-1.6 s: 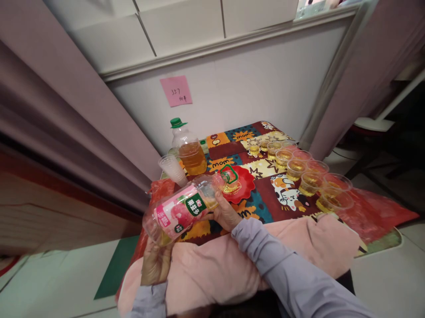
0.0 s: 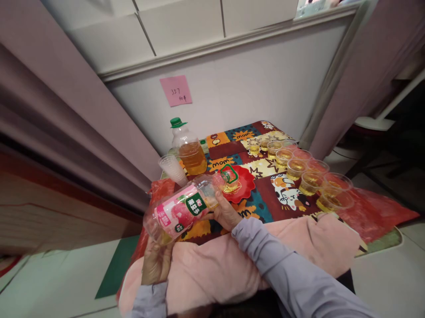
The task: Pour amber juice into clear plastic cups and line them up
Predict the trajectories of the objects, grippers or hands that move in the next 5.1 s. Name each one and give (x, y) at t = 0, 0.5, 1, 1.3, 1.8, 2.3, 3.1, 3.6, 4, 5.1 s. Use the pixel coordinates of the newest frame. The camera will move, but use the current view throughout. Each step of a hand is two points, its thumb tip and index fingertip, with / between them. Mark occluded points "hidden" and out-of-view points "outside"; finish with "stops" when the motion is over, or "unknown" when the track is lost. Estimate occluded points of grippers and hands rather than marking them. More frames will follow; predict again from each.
clear juice bottle with pink label: (186, 208) (186, 209) (187, 210) (186, 213) (182, 215) (180, 211) (182, 213) (178, 213) (180, 212) (175, 214)
clear plastic cup: (230, 183) (230, 183) (230, 183) (230, 183) (230, 183) (230, 183) (227, 181) (225, 182) (245, 148) (252, 147)
left hand: (159, 238)/(158, 220) (159, 237)/(158, 220) (166, 238)/(165, 218) (167, 240)/(160, 218) (158, 238)/(147, 220) (184, 231)/(170, 192) (185, 233)/(165, 196) (181, 234)/(159, 198) (181, 233)/(159, 197) (176, 234)/(155, 200)
right hand: (214, 191)/(205, 186) (214, 190)/(205, 186) (206, 203)/(209, 185) (203, 215)/(208, 184) (195, 223)/(202, 186) (182, 235)/(193, 188) (227, 185)/(227, 171) (225, 184)/(225, 167) (242, 157)/(244, 140) (255, 154)/(260, 143)

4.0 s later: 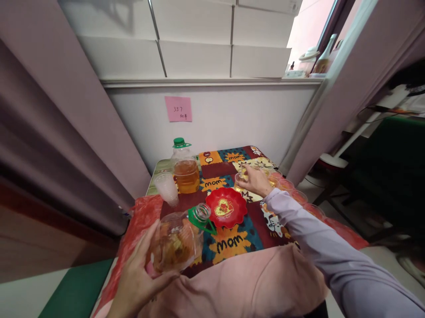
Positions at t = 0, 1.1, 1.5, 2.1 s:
clear juice bottle with pink label: (178, 240) (171, 243) (176, 242) (168, 249)
left hand: (178, 266)/(156, 223) (172, 267)/(150, 225) (174, 272)/(152, 226) (169, 280)/(148, 230)
right hand: (238, 182)/(241, 167) (248, 179)/(253, 169) (243, 173)/(246, 168) (164, 191)/(159, 184)

